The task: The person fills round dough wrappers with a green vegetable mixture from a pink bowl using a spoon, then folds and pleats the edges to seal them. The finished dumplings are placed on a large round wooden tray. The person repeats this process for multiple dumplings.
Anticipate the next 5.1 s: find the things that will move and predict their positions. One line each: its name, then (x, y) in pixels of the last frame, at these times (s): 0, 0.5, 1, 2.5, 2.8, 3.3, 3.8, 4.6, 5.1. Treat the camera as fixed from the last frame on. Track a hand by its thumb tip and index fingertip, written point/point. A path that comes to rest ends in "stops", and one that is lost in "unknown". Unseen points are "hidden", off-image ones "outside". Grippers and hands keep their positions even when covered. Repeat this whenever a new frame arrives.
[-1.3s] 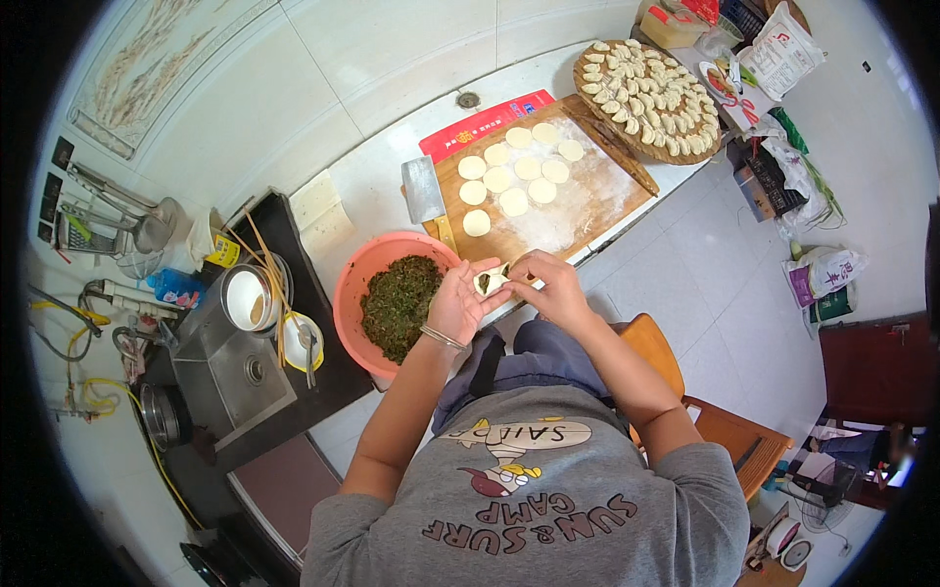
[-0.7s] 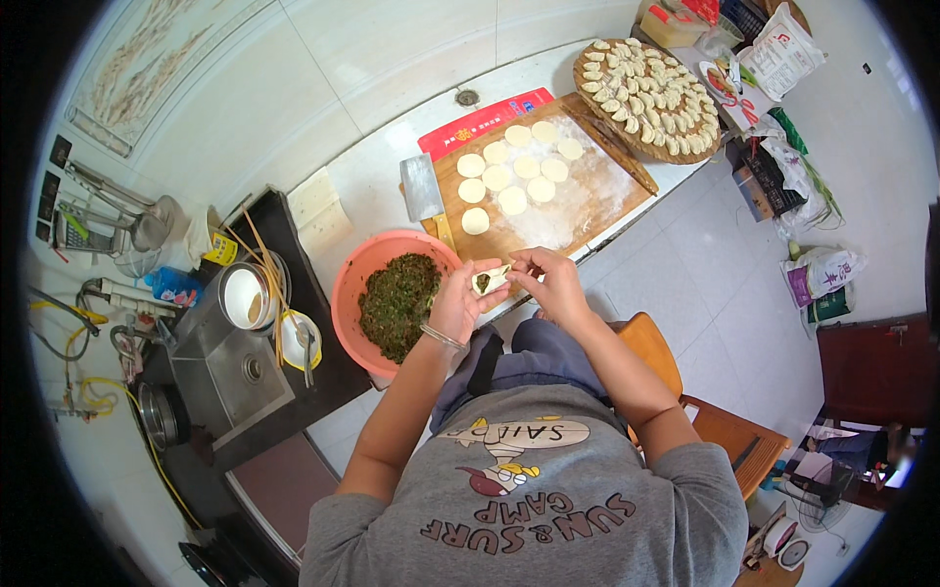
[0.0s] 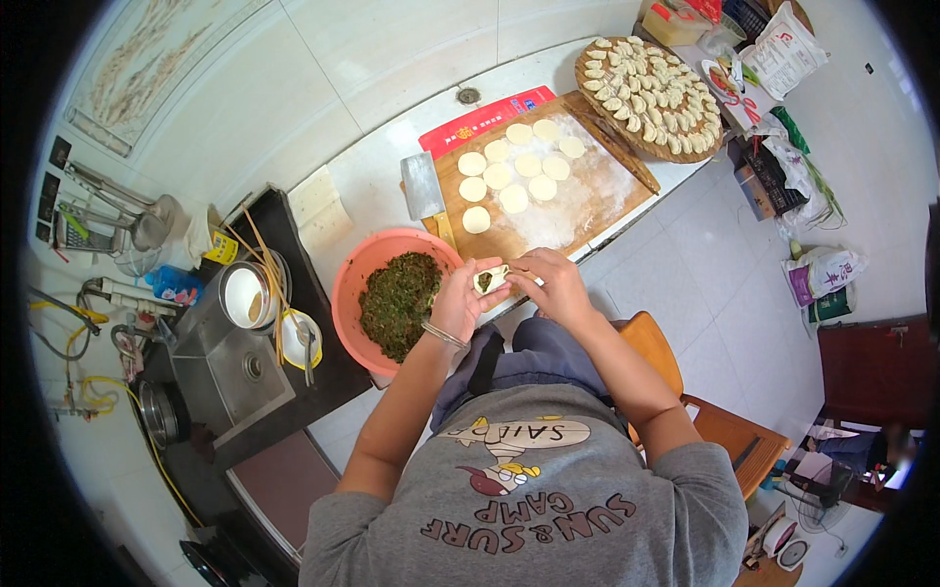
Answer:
left hand: (469, 259)/(499, 264) (477, 262)/(504, 265) (481, 261)/(506, 265) (485, 257)/(512, 260) (485, 256)/(512, 259) (486, 258)/(509, 257) (472, 254)/(512, 252) (487, 260)/(520, 266) (473, 254)/(515, 261)
right hand: (516, 276)/(517, 268) (519, 280)/(520, 273) (519, 283)/(518, 273) (510, 292)/(512, 286) (510, 284)/(514, 279) (511, 284)/(510, 276) (510, 279)/(505, 268) stops

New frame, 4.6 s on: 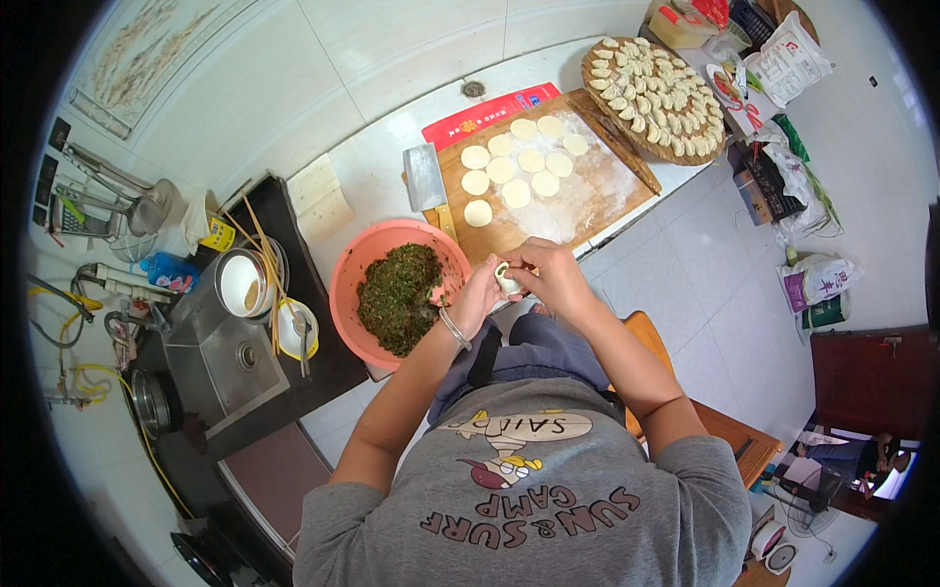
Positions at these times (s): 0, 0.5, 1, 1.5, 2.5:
left hand: (492, 253)/(523, 260) (478, 246)/(519, 255) (478, 248)/(523, 263) (471, 246)/(520, 262) (458, 241)/(504, 249)
right hand: (511, 273)/(508, 263) (513, 266)/(509, 259) (509, 268)/(509, 261) (510, 268)/(506, 258) (496, 261)/(491, 252)

